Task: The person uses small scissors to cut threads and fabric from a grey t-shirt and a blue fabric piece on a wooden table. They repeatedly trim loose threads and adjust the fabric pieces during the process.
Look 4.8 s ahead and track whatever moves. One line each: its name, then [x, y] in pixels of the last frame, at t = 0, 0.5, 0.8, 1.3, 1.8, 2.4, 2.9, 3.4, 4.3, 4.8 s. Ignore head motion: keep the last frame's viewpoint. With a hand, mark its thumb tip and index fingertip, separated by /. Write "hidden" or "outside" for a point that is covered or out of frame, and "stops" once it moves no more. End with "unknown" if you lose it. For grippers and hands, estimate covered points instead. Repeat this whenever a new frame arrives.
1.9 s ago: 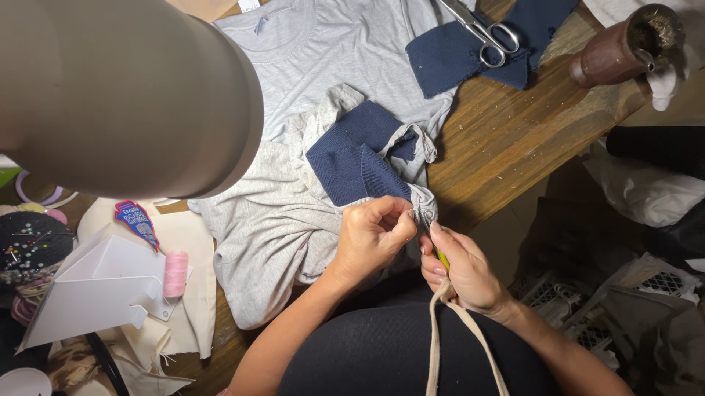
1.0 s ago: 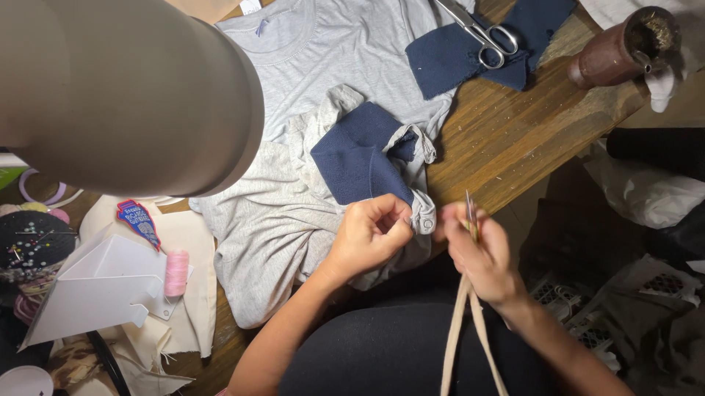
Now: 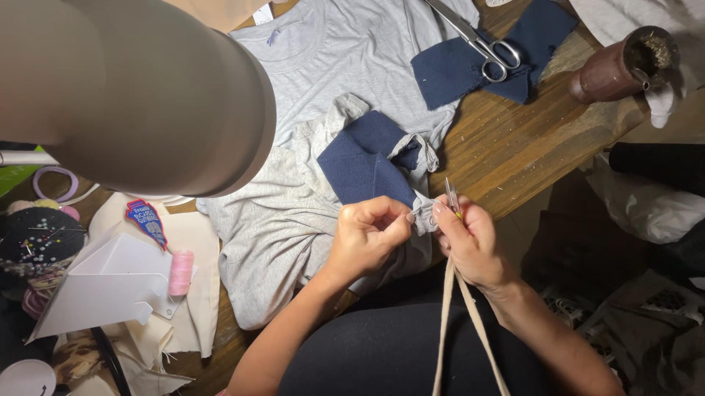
grey polo shirt with navy collar: [323, 206] [325, 206] [325, 206] [320, 210] [349, 195] [333, 206] [359, 190] [347, 170] [357, 176] [356, 175]
yellow-green thread snips on a cord: [455, 208] [448, 232] [442, 234] [445, 223] [433, 221] [420, 219] [419, 250] [417, 281] [443, 287] [367, 256]
left hand: [409, 217]/[411, 222] [415, 221]/[414, 227] [419, 230]/[407, 217] [408, 232]/[408, 221] [392, 128]/[380, 113] [305, 249]/[300, 202] [353, 244]/[357, 225] [310, 214]/[302, 236] [334, 223]/[324, 237] [328, 228]/[329, 232]
right hand: [438, 205]/[432, 213] [426, 224]/[423, 219] [418, 226]/[418, 224] [401, 253]/[414, 215] [573, 116]/[576, 141] [397, 229]/[405, 218] [478, 88]/[484, 85] [349, 142]/[349, 136] [444, 312]/[430, 279] [369, 226]/[344, 257]

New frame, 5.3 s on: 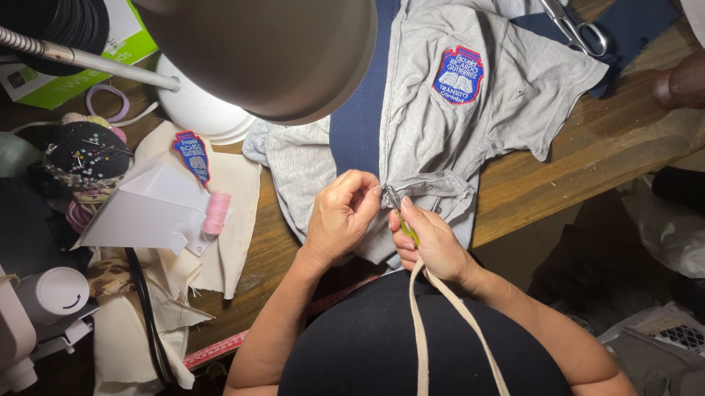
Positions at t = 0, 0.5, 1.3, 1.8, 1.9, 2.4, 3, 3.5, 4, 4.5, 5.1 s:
yellow-green thread snips on a cord: [404, 221] [404, 220] [402, 224] [403, 225] [403, 225] [403, 224] [405, 225] [406, 224] [406, 223] [417, 207] [429, 189]
left hand: [377, 187]/[376, 193] [379, 188]/[378, 195] [381, 185]/[380, 192] [383, 185]/[381, 191] [383, 185]/[382, 191] [383, 186]/[383, 191] [384, 185]/[384, 191] [384, 185]/[384, 191] [383, 185]/[383, 191] [380, 188]/[382, 193] [389, 199]/[391, 192]
right hand: [405, 196]/[388, 227] [405, 198]/[391, 228] [398, 191]/[388, 218] [399, 195]/[390, 222] [400, 195]/[390, 222] [402, 196]/[391, 222] [401, 194]/[392, 223] [402, 195]/[394, 225] [403, 195]/[391, 223] [411, 202]/[406, 218] [406, 189]/[406, 184]

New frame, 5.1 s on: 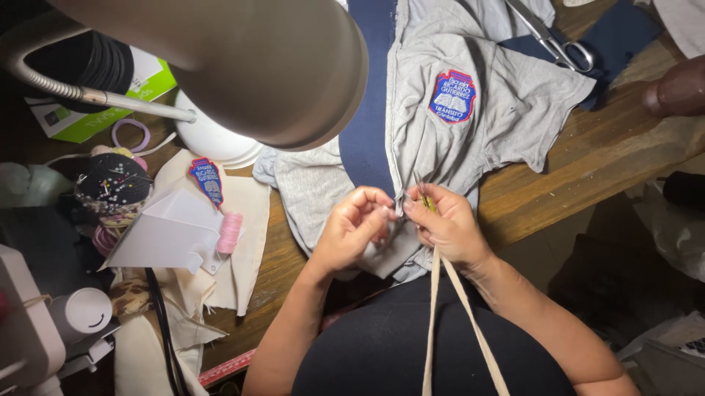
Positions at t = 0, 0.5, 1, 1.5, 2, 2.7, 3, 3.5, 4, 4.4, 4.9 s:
grey polo shirt with navy collar: [413, 152] [411, 140] [410, 138] stops
yellow-green thread snips on a cord: [427, 201] [449, 217] [451, 186] [453, 189] [457, 172] [466, 164] [477, 168] [482, 198] [456, 218] stops
left hand: [390, 212]/[391, 205] [411, 196]/[410, 189] [415, 184]/[416, 186] [419, 177]/[425, 176] [418, 175]/[426, 180] [424, 178]/[429, 180] [434, 190]/[429, 186] [420, 196]/[422, 204] [432, 202]/[436, 208] [434, 202]/[439, 205] [438, 205]/[444, 205]
right hand: [406, 202]/[406, 197] [415, 204]/[420, 190] [427, 172]/[425, 177] [429, 175]/[434, 172] [432, 169]/[428, 171] [440, 164]/[442, 174] [447, 166]/[448, 180] [450, 196]/[450, 196] [467, 223]/[448, 227] [462, 217]/[453, 222] [463, 218]/[459, 229]

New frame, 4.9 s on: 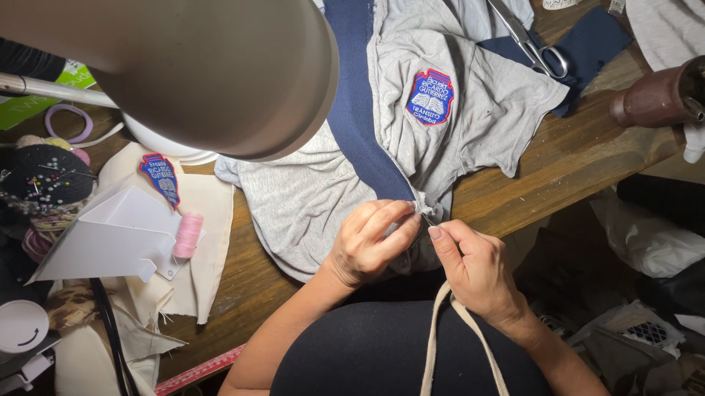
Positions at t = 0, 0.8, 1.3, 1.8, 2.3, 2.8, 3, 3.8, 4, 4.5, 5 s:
yellow-green thread snips on a cord: [431, 224] [430, 224] [439, 232] [464, 219] [461, 219] [451, 199] [447, 194] [430, 224] stops
left hand: [414, 222]/[419, 220] [415, 223]/[420, 220] [413, 226]/[417, 222] [409, 234]/[413, 223] [422, 209]/[423, 194] [416, 181]/[417, 183] [413, 170]/[414, 181] [417, 166]/[419, 180] stops
right hand: [438, 230]/[433, 240] [437, 229]/[433, 241] [440, 233]/[434, 240] [429, 214]/[429, 206] [430, 213]/[431, 207] [428, 195]/[430, 192] [427, 194]/[428, 191] [437, 196]/[412, 215] stops

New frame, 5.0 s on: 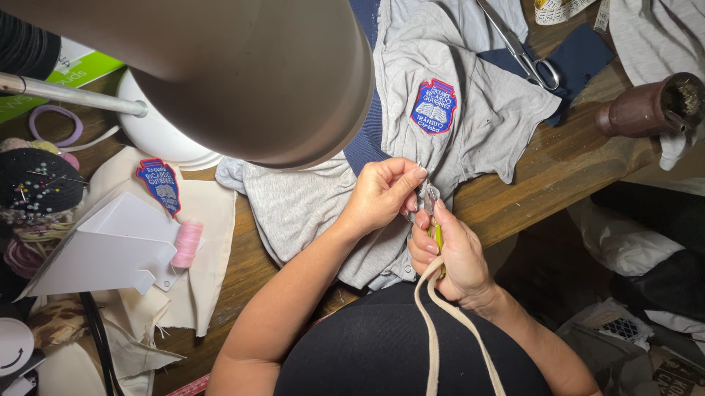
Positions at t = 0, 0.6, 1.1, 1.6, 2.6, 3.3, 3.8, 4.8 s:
grey polo shirt with navy collar: [393, 152] [393, 153] [395, 154] [411, 156] [390, 176] [385, 170] stops
yellow-green thread snips on a cord: [436, 229] [433, 226] [461, 213] [508, 221] [460, 196] [472, 197] [459, 246] [462, 251]
left hand: [424, 170]/[426, 185] [424, 171]/[424, 186] [426, 175]/[426, 189] [403, 170]/[404, 161] [424, 216]/[400, 198] [417, 182]/[413, 183] [425, 180]/[432, 182] [438, 187]/[440, 187]
right hand: [438, 201]/[421, 224] [438, 198]/[421, 220] [445, 201]/[447, 197] [489, 203]/[487, 205] [429, 187]/[436, 186] [437, 184]/[451, 186] [471, 220]/[432, 230] [466, 222]/[432, 242]

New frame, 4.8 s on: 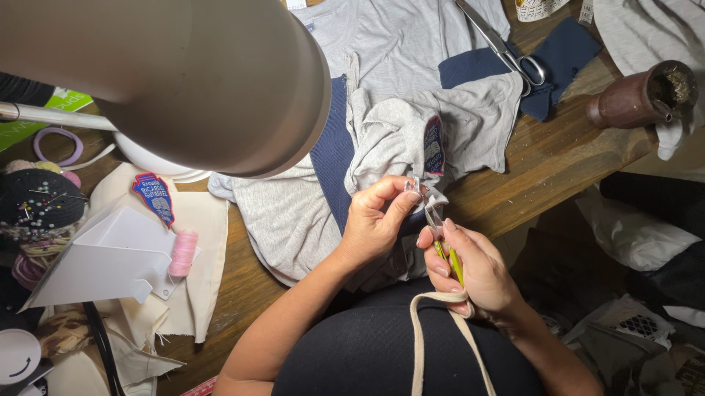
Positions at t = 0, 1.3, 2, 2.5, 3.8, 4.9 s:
yellow-green thread snips on a cord: [446, 251] [468, 227] [473, 207] [446, 237] [448, 225] [440, 213]
left hand: [418, 188]/[421, 188] [426, 198]/[427, 200] [383, 227]/[372, 187] [400, 220]/[404, 207] [395, 211]/[399, 216] [397, 210]/[402, 214]
right hand: [449, 222]/[417, 243] [441, 222]/[448, 210] [446, 204]/[447, 197] [408, 222]/[422, 225] [414, 219]/[424, 217] [416, 216]/[418, 218]

